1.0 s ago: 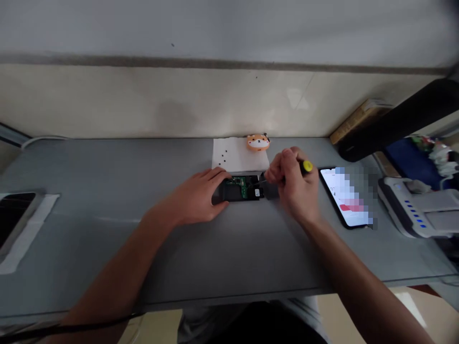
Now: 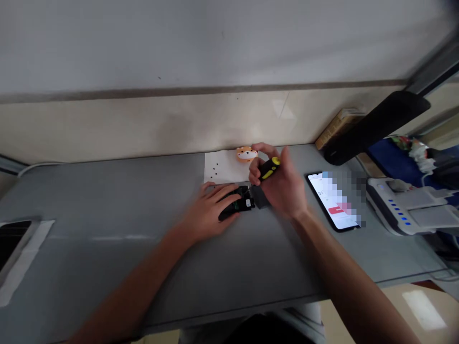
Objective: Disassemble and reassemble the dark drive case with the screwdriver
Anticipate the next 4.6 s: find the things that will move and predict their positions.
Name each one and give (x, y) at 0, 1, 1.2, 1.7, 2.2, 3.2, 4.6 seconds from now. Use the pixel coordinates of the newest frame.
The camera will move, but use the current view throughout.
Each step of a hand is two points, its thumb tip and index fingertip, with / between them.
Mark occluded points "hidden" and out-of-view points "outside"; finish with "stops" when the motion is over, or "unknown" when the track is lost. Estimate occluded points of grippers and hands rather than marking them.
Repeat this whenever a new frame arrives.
black and yellow screwdriver: (267, 170) (277, 166) (312, 166) (289, 188) (272, 196) (295, 172) (268, 178)
dark drive case cover: (260, 196) (260, 196) (260, 196) (269, 190) (256, 200) (241, 199) (236, 190)
left hand: (236, 210)/(242, 199) (235, 209)/(241, 199) (233, 211)/(240, 200) (221, 213)/(224, 193) (222, 216)/(225, 196) (232, 214)/(228, 200) (208, 191)/(205, 196)
right hand: (283, 145)/(256, 161) (281, 148)/(276, 161) (285, 162)/(284, 163) (274, 202)/(265, 183) (263, 215)/(250, 192) (323, 143)/(293, 158) (278, 169)/(274, 176)

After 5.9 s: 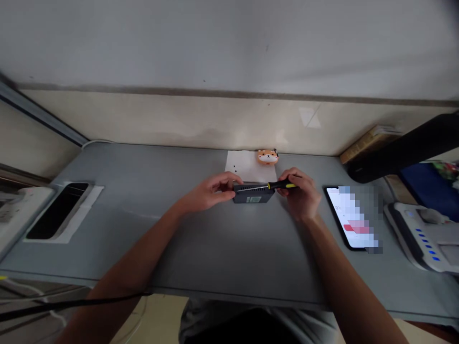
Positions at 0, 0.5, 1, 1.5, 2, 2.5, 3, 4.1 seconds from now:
black and yellow screwdriver: (278, 184) (280, 186) (280, 171) (266, 175) (268, 176) (297, 176) (312, 182) (304, 184)
small black screw: (235, 171) (235, 171) (235, 171) (235, 171) (237, 170) (257, 172) hidden hidden
left hand: (236, 193)/(243, 189) (238, 191)/(242, 189) (237, 192)/(239, 191) (234, 193)/(241, 189) (245, 197)/(258, 192) (248, 197)/(260, 192) (243, 192)/(256, 190) (247, 197)/(261, 193)
right hand: (288, 176)/(283, 182) (290, 179)/(283, 183) (290, 163)/(282, 170) (268, 174)/(262, 174) (273, 172)/(265, 173) (306, 169)/(301, 174) (323, 174)/(319, 178) (315, 178)/(310, 181)

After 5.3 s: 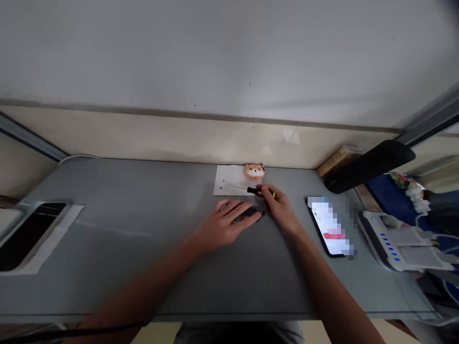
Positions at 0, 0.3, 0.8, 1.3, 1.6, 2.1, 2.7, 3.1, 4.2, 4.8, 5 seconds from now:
black and yellow screwdriver: (256, 191) (249, 193) (268, 188) (285, 186) (288, 188) (273, 193) (266, 195) (264, 184) (288, 192) (296, 197) (295, 197)
drive case base with circuit board: (248, 213) (246, 215) (247, 214) (253, 224) (250, 217) (242, 201) (243, 203) (243, 203) (247, 206) stops
dark drive case cover: (248, 210) (246, 209) (247, 217) (253, 227) (251, 225) (242, 205) (242, 207) (243, 206) (248, 208) stops
small black screw: (224, 180) (224, 180) (235, 181) (250, 178) (251, 183) hidden hidden hidden hidden hidden hidden
small black screw: (221, 187) (221, 187) (221, 187) (221, 187) (221, 187) (221, 187) (221, 187) (221, 187) (253, 193) hidden hidden
left hand: (243, 218)/(258, 216) (232, 220)/(250, 214) (237, 207)/(238, 203) (236, 238)/(247, 210) (237, 224)/(242, 212) (223, 194)/(230, 203) (218, 200)/(227, 201) (218, 201)/(229, 202) (238, 216)/(253, 209) (241, 215)/(258, 200) (240, 215)/(257, 198)
right hand: (260, 186)/(253, 190) (252, 191)/(247, 191) (277, 180)/(269, 186) (294, 177)/(288, 185) (298, 180)/(295, 187) (281, 182)/(280, 189) (272, 184)/(272, 192) (271, 178)/(266, 184) (297, 185)/(294, 192) (306, 189)/(302, 193) (304, 189)/(301, 194)

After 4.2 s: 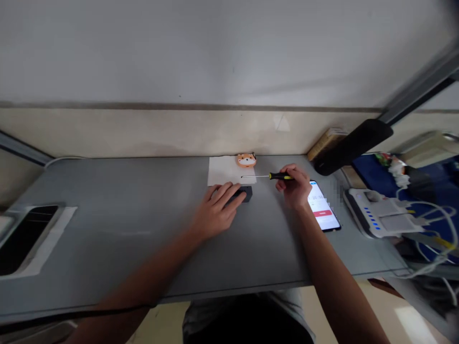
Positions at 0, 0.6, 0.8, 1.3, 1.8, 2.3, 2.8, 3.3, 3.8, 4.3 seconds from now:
black and yellow screwdriver: (278, 176) (285, 180) (284, 180) (287, 179) (279, 165) (286, 178) (272, 196) (274, 196) (252, 211) (273, 196)
left hand: (232, 203)/(245, 195) (234, 202)/(250, 186) (234, 202)/(249, 185) (231, 202)/(246, 189) (227, 200)/(240, 185) (228, 193)/(228, 187) (225, 190)/(226, 192) (223, 192)/(228, 190) stops
right hand: (285, 169)/(284, 176) (294, 172)/(291, 176) (292, 172)/(290, 177) (293, 171)/(291, 176) (287, 159)/(286, 163) (291, 159)/(286, 170) (257, 190)/(263, 198) (266, 187)/(268, 195) (240, 206)/(243, 211) (265, 187)/(269, 195)

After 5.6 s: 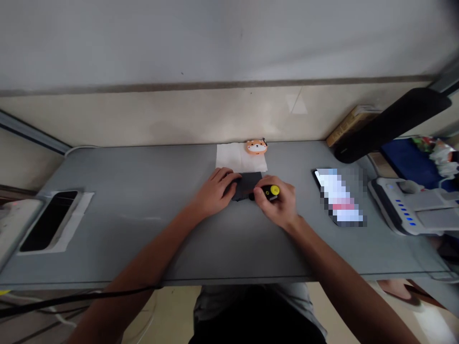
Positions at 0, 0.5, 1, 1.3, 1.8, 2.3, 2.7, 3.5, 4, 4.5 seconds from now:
black and yellow screwdriver: (266, 193) (268, 189) (279, 180) (281, 174) (291, 168) (305, 163) (302, 165) (277, 177) (288, 169) (279, 171)
drive case base with circuit board: (246, 189) (247, 190) (245, 191) (248, 188) (247, 189) (247, 189) (251, 202) (231, 205) (250, 211) (251, 213)
dark drive case cover: (246, 185) (247, 185) (246, 187) (249, 184) (246, 186) (248, 185) (252, 199) (232, 202) (250, 208) (250, 210)
left hand: (234, 183)/(242, 179) (233, 183)/(242, 178) (246, 200)/(248, 195) (245, 192)/(244, 193) (227, 162)/(228, 164) (234, 172)/(236, 171) (244, 189)/(250, 179) (233, 182)/(243, 185) (245, 190)/(247, 192) (238, 186)/(239, 180)
right hand: (255, 187)/(256, 194) (258, 182)/(260, 189) (277, 169)/(275, 179) (286, 158)/(283, 170) (301, 151)/(293, 163) (317, 146)/(308, 159) (312, 147)/(307, 160) (272, 167)/(273, 175) (282, 160)/(284, 167) (279, 162)/(277, 169)

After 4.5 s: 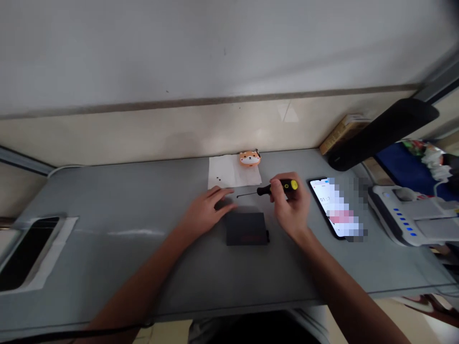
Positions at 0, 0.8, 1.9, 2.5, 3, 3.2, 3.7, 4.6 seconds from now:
black and yellow screwdriver: (273, 189) (267, 189) (279, 183) (280, 183) (283, 180) (285, 180) (304, 189) (255, 221)
drive case base with circuit board: (247, 231) (247, 231) (247, 231) (247, 231) (247, 231) (247, 231) (244, 226) (229, 209)
dark drive case cover: (246, 228) (246, 228) (246, 228) (246, 228) (246, 228) (246, 228) (249, 224) (244, 211)
left hand: (232, 202)/(233, 195) (229, 201)/(234, 203) (214, 179)/(216, 180) (212, 179)/(215, 181) (207, 177)/(210, 178) (206, 182)/(210, 184) (239, 225)/(242, 210) (237, 222)/(235, 201)
right hand: (271, 180)/(270, 186) (270, 177)/(268, 186) (284, 167)/(280, 179) (287, 166)/(283, 178) (290, 164)/(286, 175) (292, 163)/(288, 174) (302, 170)/(305, 182) (244, 219)/(247, 222)

